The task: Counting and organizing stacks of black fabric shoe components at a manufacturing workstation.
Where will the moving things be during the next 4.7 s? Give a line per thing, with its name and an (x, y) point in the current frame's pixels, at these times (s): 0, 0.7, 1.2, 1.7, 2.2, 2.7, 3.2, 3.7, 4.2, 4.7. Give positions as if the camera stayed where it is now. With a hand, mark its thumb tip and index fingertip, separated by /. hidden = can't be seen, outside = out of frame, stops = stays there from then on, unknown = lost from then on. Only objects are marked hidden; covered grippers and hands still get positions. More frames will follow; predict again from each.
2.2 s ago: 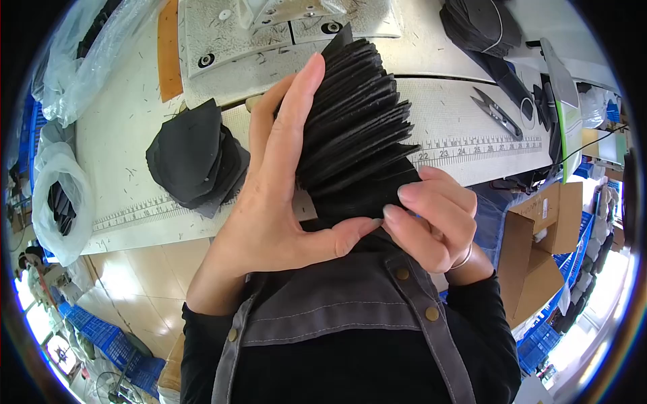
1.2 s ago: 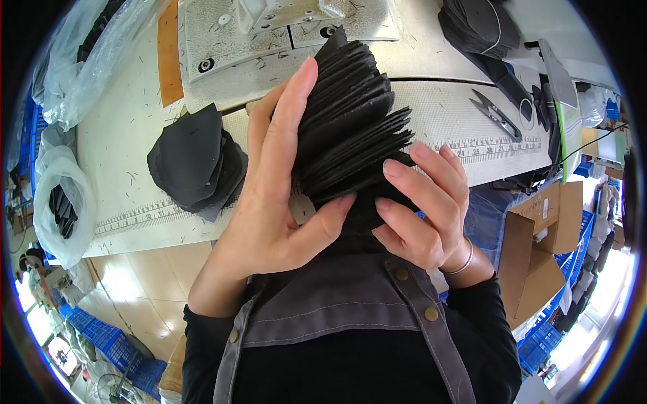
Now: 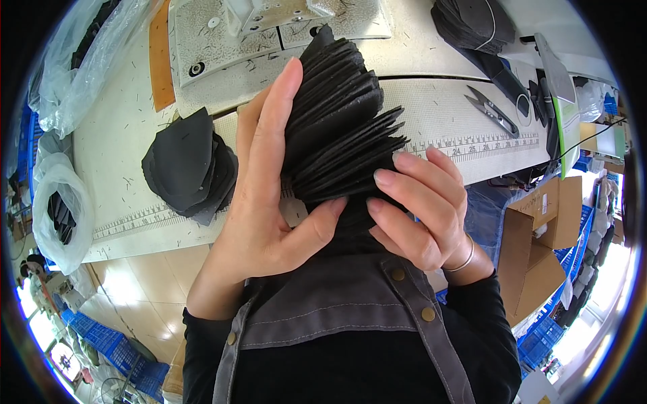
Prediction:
thick stack of black fabric pieces: (338, 121) (337, 121) (337, 121) (336, 121) (336, 122) (335, 122) (334, 121) (335, 119) (331, 109) (334, 115)
left hand: (311, 196)/(282, 64) (312, 196)/(283, 65) (311, 199)/(284, 63) (308, 197)/(284, 62) (309, 198)/(281, 62) (309, 199)/(284, 62) (312, 196)/(281, 61) (307, 194)/(282, 63) (297, 174)/(284, 66) (300, 176)/(290, 67)
right hand: (377, 209)/(380, 206) (375, 208)/(379, 204) (378, 210)/(378, 205) (366, 212)/(376, 203) (371, 214)/(376, 206) (372, 208)/(385, 208) (370, 211)/(381, 210) (376, 214)/(368, 204) (368, 206)/(352, 199) (370, 205)/(371, 199)

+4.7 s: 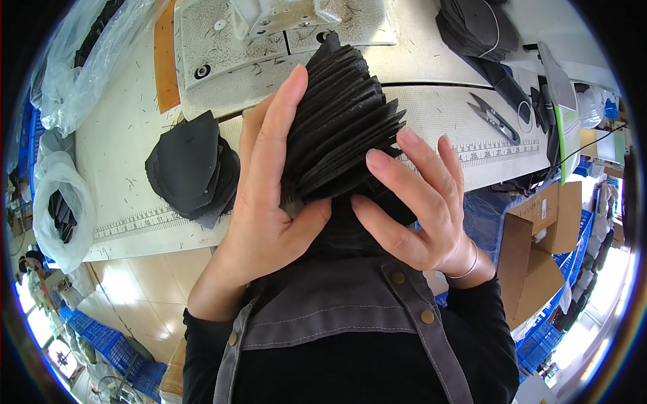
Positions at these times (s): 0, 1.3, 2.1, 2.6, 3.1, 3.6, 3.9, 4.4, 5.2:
thick stack of black fabric pieces: (339, 121) (337, 122) (336, 121) (335, 118) (331, 109) (327, 115) (331, 126) (332, 133) (330, 157)
small stack of black fabric pieces with white logo: hidden hidden hidden hidden (369, 184) (440, 112) (454, 112) stops
left hand: (303, 181)/(296, 73) (292, 192)/(297, 74) (290, 193)/(294, 72) (323, 205)/(294, 79) (315, 175)/(290, 76) (315, 170)/(273, 78) (311, 180)/(281, 83) (336, 189)/(302, 76) (342, 195)/(335, 101)
right hand: (372, 210)/(373, 205) (375, 208)/(373, 202) (373, 209)/(367, 198) (377, 201)/(361, 185) (381, 210)/(376, 200) (469, 131)/(467, 124) (472, 170)/(477, 127) (365, 197)/(349, 176) (352, 209)/(326, 179)

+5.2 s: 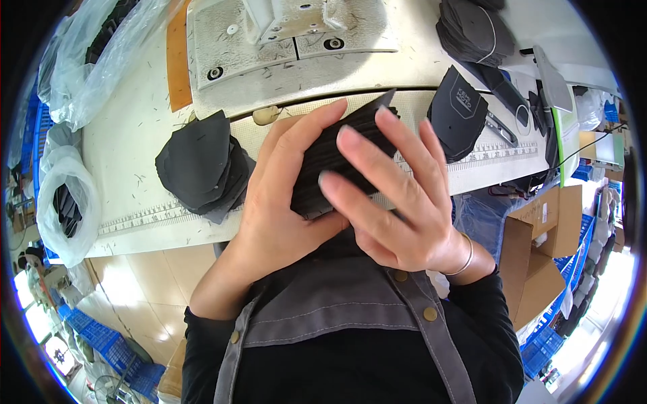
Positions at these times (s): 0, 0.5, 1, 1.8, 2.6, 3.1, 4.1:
thick stack of black fabric pieces: (336, 157) (351, 165) (341, 174) (331, 140) (337, 139) stops
left hand: (347, 194)/(342, 103) (353, 201)/(340, 104) (349, 200)/(333, 103) (325, 188)/(306, 91) (331, 187)/(312, 93) (326, 198)/(309, 94) (345, 190)/(310, 87)
right hand: (357, 208)/(332, 177) (375, 185)/(385, 95) (364, 163)/(356, 87) (362, 184)/(347, 164) (367, 189)/(358, 175) (364, 187)/(363, 189) (361, 200)/(359, 190)

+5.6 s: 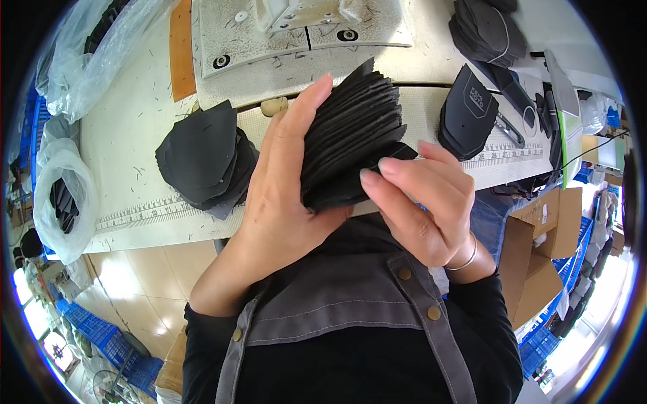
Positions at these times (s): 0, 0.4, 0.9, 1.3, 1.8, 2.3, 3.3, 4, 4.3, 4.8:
thick stack of black fabric pieces: (351, 136) (351, 144) (358, 152) (360, 153) (358, 152) (359, 153) (354, 147) (361, 156) stops
left hand: (345, 189)/(323, 81) (357, 198)/(346, 96) (349, 198)/(364, 104) (351, 198)/(364, 103) (349, 197)/(364, 104) (348, 196)/(364, 102) (353, 200)/(372, 167) (332, 211)/(352, 178) (334, 210)/(357, 175) (333, 213)/(353, 180)
right hand: (372, 193)/(368, 196) (376, 191)/(380, 187) (381, 205)/(387, 202) (383, 208)/(386, 204) (385, 209)/(384, 202) (384, 208)/(385, 201) (394, 191)/(390, 180) (389, 196)/(387, 189) (394, 196)/(391, 187) (390, 195)/(400, 188)

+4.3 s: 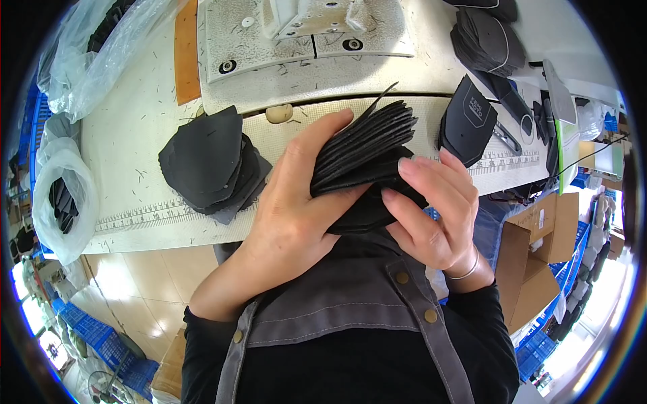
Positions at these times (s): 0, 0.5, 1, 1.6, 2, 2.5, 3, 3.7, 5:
left hand: (336, 215)/(359, 181) (335, 218)/(356, 186) (335, 220)/(356, 186) (339, 210)/(366, 177) (336, 215)/(362, 181) (335, 217)/(352, 188) (351, 203)/(361, 181) (353, 201)/(353, 179) (351, 211)/(363, 175)
right hand: (394, 202)/(393, 194) (391, 202)/(401, 195) (390, 205)/(391, 198) (387, 201)/(396, 201) (389, 203)/(395, 201) (388, 206)/(390, 202) (380, 215)/(387, 203) (384, 201)/(375, 162) (413, 179)/(415, 168)

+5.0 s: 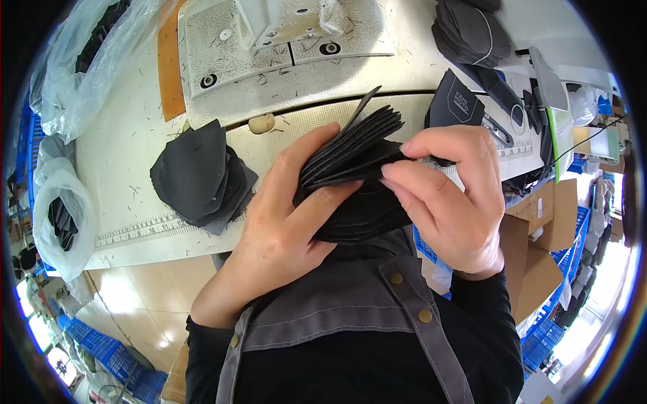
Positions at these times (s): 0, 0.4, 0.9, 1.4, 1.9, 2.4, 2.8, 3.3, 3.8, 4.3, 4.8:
left hand: (341, 216)/(350, 180) (327, 223)/(352, 183) (325, 220)/(349, 182) (326, 220)/(347, 182) (329, 216)/(360, 180) (324, 217)/(362, 173) (323, 221)/(361, 175) (325, 218)/(358, 174) (327, 218)/(356, 176) (341, 213)/(349, 177) (325, 216)/(352, 178)
right hand: (400, 182)/(399, 171) (403, 187)/(398, 180) (402, 190)/(397, 183) (402, 188)/(397, 181) (397, 194)/(393, 180) (400, 183)/(393, 158) (408, 182)/(397, 150) (401, 182)/(409, 165) (404, 191)/(406, 167) (404, 189)/(407, 168) (402, 189)/(411, 170)

